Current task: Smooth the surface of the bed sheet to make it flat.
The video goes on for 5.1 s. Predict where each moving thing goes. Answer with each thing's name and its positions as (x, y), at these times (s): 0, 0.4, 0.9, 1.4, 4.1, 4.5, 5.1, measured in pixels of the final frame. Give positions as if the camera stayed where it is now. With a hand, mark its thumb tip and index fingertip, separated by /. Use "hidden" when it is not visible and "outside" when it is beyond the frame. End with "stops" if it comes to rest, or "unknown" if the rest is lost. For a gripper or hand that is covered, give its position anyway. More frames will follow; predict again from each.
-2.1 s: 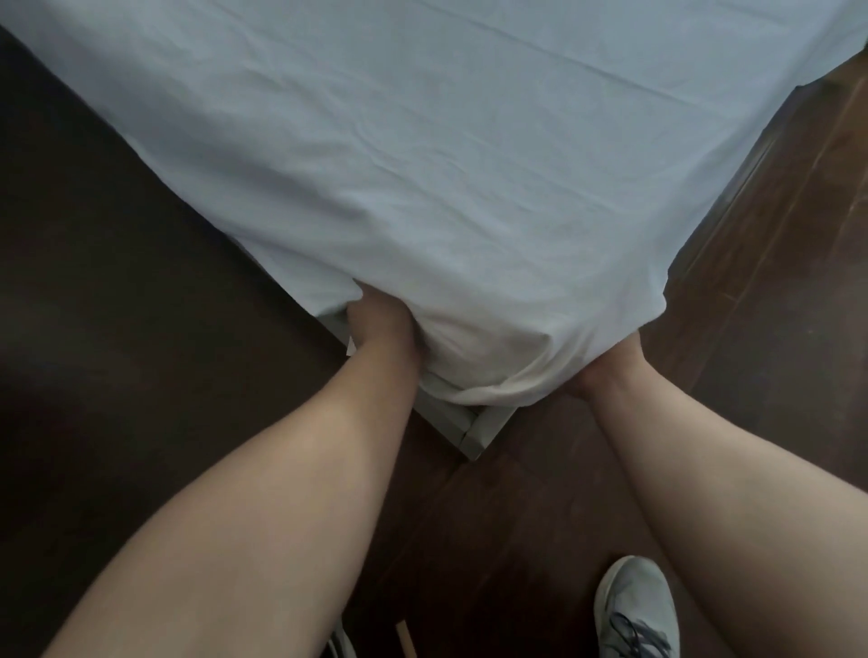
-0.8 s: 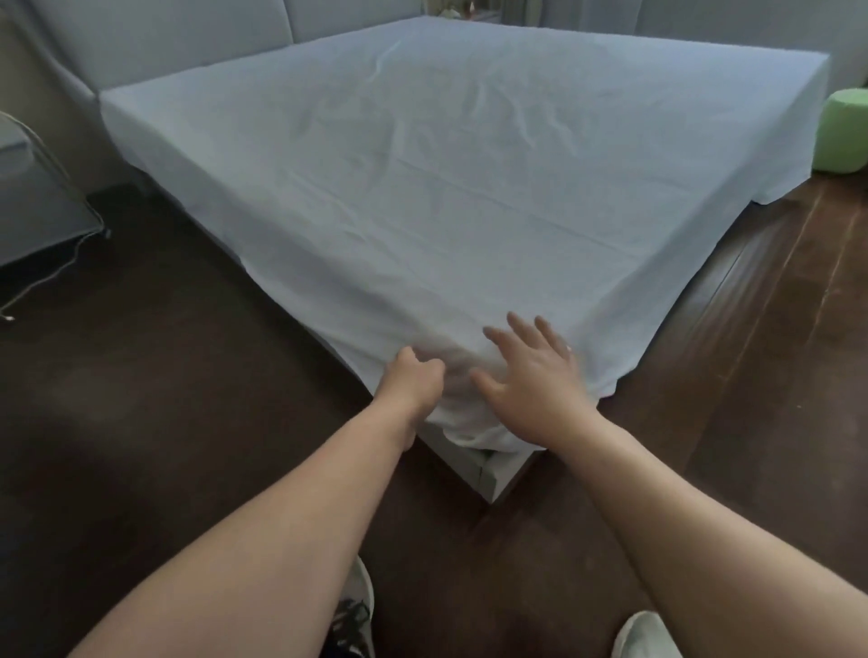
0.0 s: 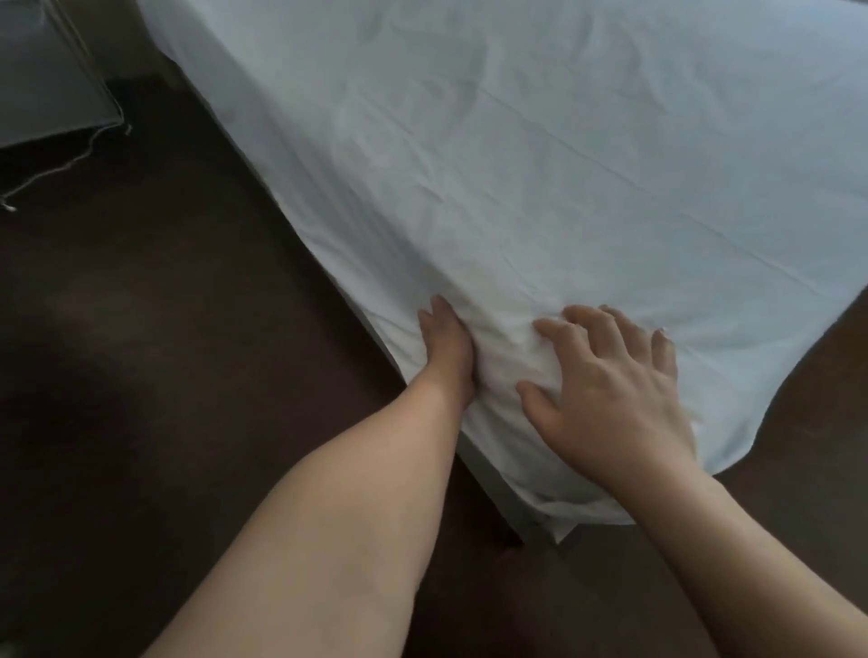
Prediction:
white bed sheet: (542, 190) (548, 200) (564, 201) (577, 221) (744, 181) (769, 183) (741, 184)
left hand: (429, 292)/(424, 310) (446, 333)/(443, 344) (450, 332)/(456, 354) (463, 325)/(470, 348) (674, 456)/(664, 439) (796, 355)/(807, 312) (762, 355)/(779, 308)
right hand: (524, 386)/(542, 326) (550, 361)/(548, 334) (836, 417)/(816, 423) (678, 408)/(633, 406) outside/(852, 482) (777, 395)/(737, 394) (811, 419)/(706, 397)

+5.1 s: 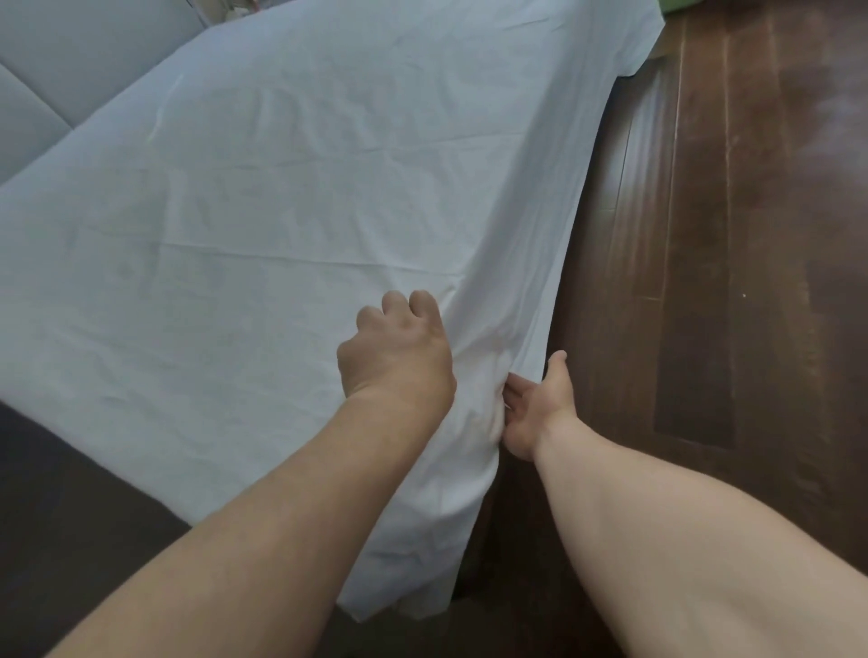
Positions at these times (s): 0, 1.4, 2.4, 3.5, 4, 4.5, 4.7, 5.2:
white bed sheet: (325, 231) (357, 182) (319, 196) (168, 276) (183, 301) (204, 291) (203, 291) (214, 296)
left hand: (430, 359)/(410, 315) (505, 248)/(483, 196) (466, 333)/(481, 258) (362, 552)/(323, 460) (361, 548)/(322, 451) (373, 546)/(325, 450) stops
right hand: (555, 346)/(484, 377) (574, 280)/(517, 291) (550, 258)/(529, 286) (452, 527)/(448, 539) (451, 507)/(442, 524) (459, 534)/(464, 541) (451, 569)/(442, 586) (458, 512)/(459, 533)

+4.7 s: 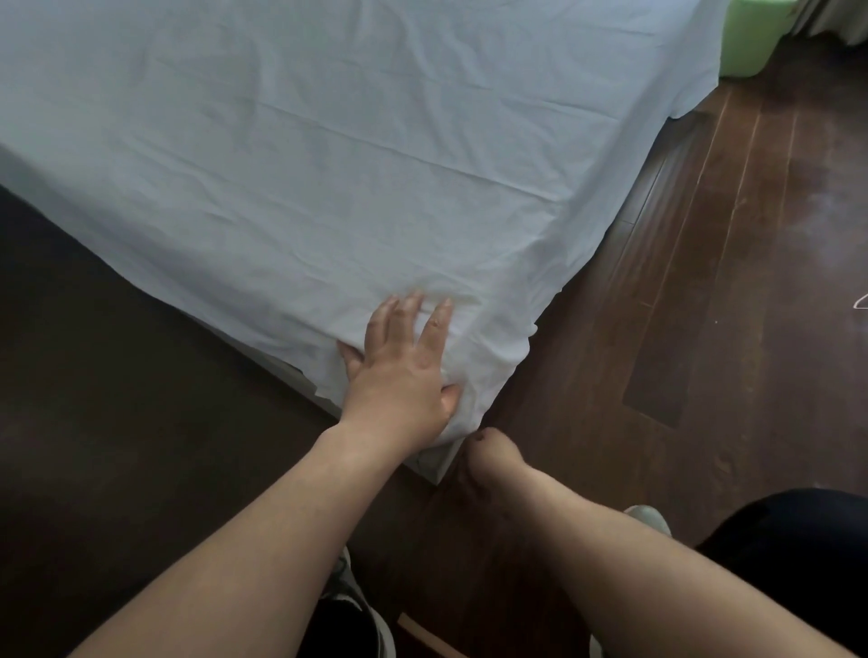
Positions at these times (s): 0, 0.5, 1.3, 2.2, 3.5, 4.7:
white bed sheet: (366, 142) (370, 151) (363, 145) (343, 156) (351, 176) (321, 143)
left hand: (456, 379)/(442, 296) (455, 381)/(441, 297) (417, 382)/(441, 296) (403, 415)/(420, 401) (356, 384)/(369, 381) (371, 277)/(384, 275)
right hand: (469, 441)/(462, 449) (486, 400)/(480, 417) (476, 416)/(475, 413) (461, 409)/(454, 418) (501, 371)/(497, 379) (428, 278)/(414, 279)

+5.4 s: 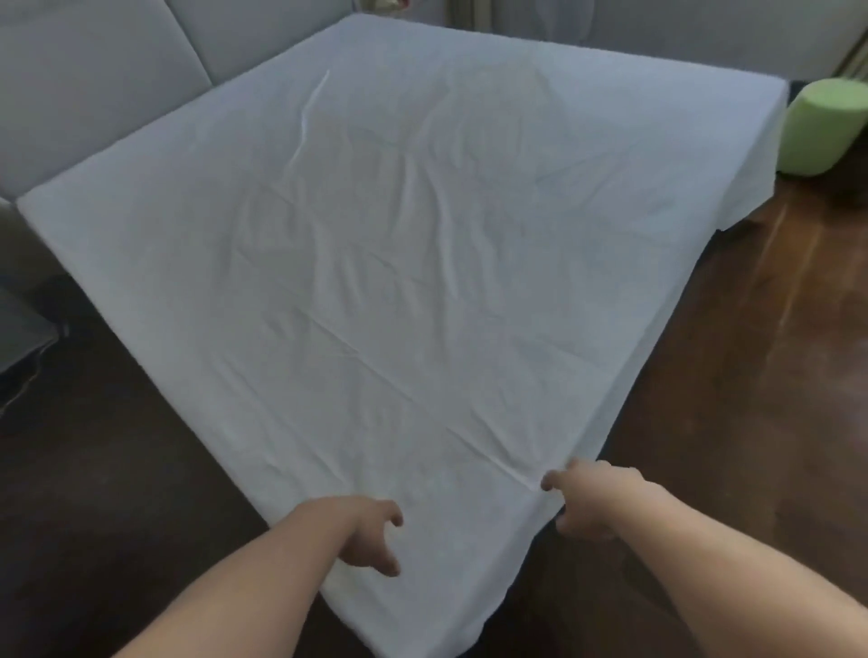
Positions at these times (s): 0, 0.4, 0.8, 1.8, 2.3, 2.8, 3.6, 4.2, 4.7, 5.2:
white bed sheet: (420, 271) (420, 271) (420, 271) (420, 271) (420, 271) (420, 271) (420, 271) (677, 28) (733, 3) (738, 11)
left hand: (403, 564)/(400, 513) (826, 134)/(749, 116) outside outside outside outside (774, 5)/(745, 24) (717, 73)/(686, 88) (770, 64)/(741, 78) (761, 63)/(748, 76)
right hand: (559, 514)/(542, 479) outside outside outside outside outside outside/(726, 15) (691, 73)/(663, 77) (742, 63)/(714, 69) (760, 51)/(751, 60)

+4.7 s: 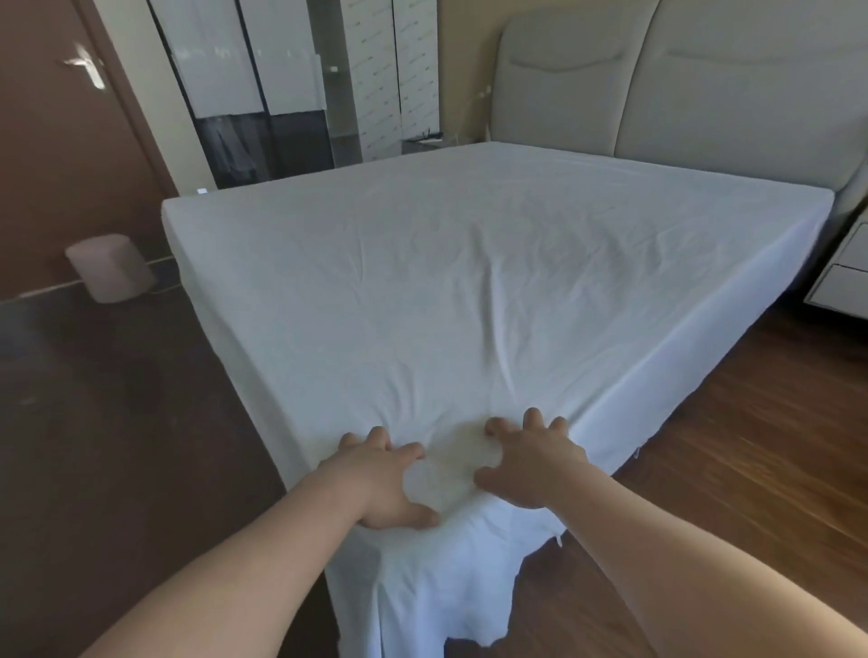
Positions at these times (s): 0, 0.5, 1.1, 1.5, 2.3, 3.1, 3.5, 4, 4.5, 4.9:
white bed sheet: (468, 292) (452, 305) (415, 300) (406, 301) (448, 303) (458, 358) (427, 358) (396, 398) (411, 413) (390, 440)
left hand: (444, 523)/(426, 447) (367, 386)/(357, 371) (275, 363)/(260, 355) (387, 455)/(374, 410) (420, 370)/(403, 322) (406, 646)/(380, 639) outside (353, 615)/(334, 654) (331, 627)/(322, 629) outside/(310, 641)
right hand: (477, 471)/(487, 427) (411, 407)/(412, 409) (297, 416)/(318, 372) (363, 492)/(394, 438) (489, 361)/(508, 316) (459, 654)/(453, 576) outside outside/(392, 606) outside/(387, 635) outside

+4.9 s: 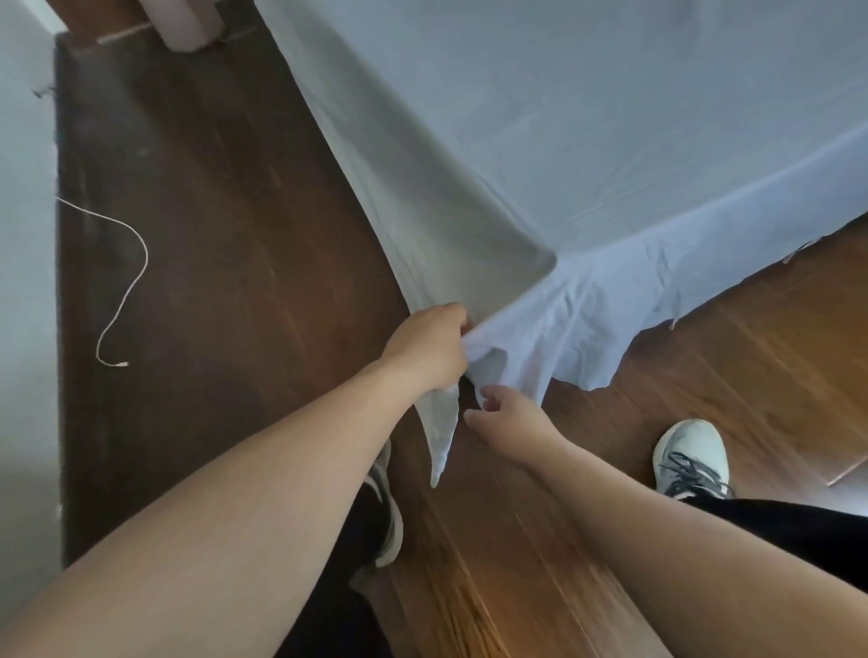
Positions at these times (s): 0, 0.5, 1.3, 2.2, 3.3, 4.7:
white bed sheet: (570, 142) (546, 181) (563, 132) (551, 115) (593, 122) (585, 152)
left hand: (444, 347)/(459, 336) (463, 380)/(467, 364) (447, 394)/(453, 398) (534, 337)/(479, 349) (517, 347)/(505, 353) (504, 382)/(486, 368)
right hand: (468, 411)/(481, 386) (459, 413)/(464, 437) (489, 361)/(504, 405) (491, 366)/(492, 391) (498, 327)/(489, 337) (512, 412)/(494, 386)

